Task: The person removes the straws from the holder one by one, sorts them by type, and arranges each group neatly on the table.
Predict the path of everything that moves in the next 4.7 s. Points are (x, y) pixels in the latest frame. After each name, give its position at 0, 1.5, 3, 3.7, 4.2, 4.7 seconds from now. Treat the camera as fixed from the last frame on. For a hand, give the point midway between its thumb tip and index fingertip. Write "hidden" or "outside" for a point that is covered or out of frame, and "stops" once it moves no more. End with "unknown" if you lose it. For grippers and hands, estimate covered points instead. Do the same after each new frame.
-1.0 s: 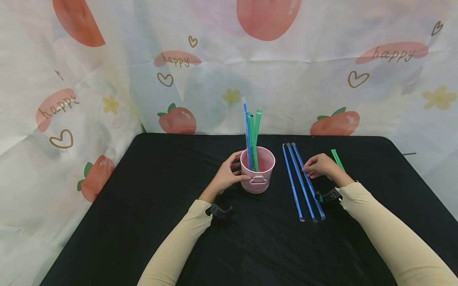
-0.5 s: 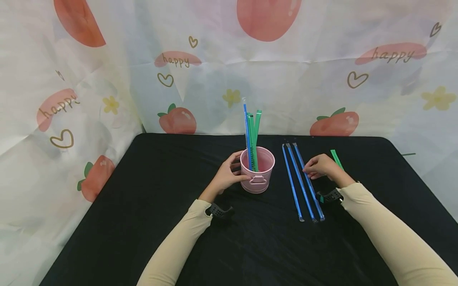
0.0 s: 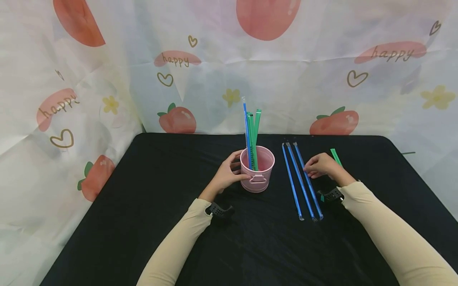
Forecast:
right hand: (312, 170) (312, 169) (309, 154) (294, 145) (285, 141) (277, 138)

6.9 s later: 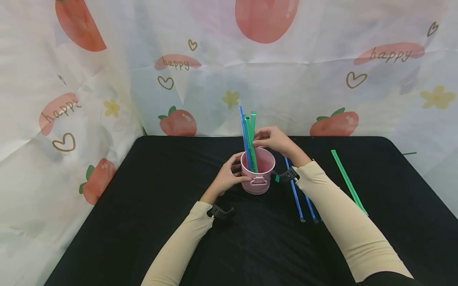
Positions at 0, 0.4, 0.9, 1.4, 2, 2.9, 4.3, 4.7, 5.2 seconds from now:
green wrapped straw: (252, 143) (252, 143) (254, 144) (255, 143) (257, 142) (260, 138) (269, 122) (272, 118) (280, 119)
right hand: (260, 142) (260, 142) (261, 141) (262, 137) (264, 133) (267, 128) (275, 111) (278, 107) (286, 108)

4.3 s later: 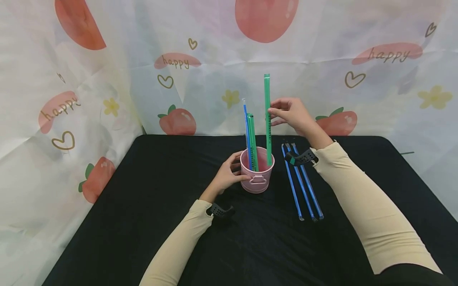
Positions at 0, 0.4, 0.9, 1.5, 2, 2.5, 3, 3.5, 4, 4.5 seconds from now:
green wrapped straw: (268, 122) (272, 117) (280, 119) (289, 127) (296, 133) (306, 138) (319, 143) (332, 148) (343, 153) (353, 157)
right hand: (274, 110) (278, 106) (286, 108) (295, 115) (302, 121) (312, 125) (324, 130) (337, 135) (348, 139) (355, 143)

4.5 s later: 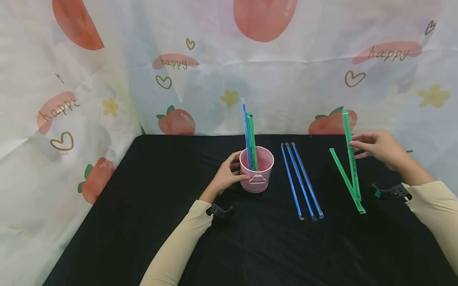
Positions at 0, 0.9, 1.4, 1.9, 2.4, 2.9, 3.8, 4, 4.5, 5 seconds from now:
green wrapped straw: (352, 156) (362, 165) (365, 169) (364, 171) (361, 172) (360, 173) (359, 176) (359, 177) stops
right hand: (354, 143) (364, 150) (366, 153) (365, 155) (361, 155) (359, 158) (359, 161) (358, 161) (357, 164) (357, 165)

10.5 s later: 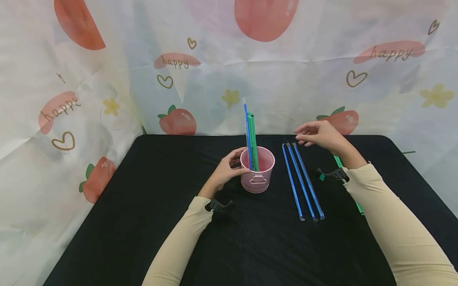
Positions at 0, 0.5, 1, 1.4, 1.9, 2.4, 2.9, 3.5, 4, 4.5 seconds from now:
right hand: (303, 136) (283, 136) (270, 138) (267, 138) (263, 139) stops

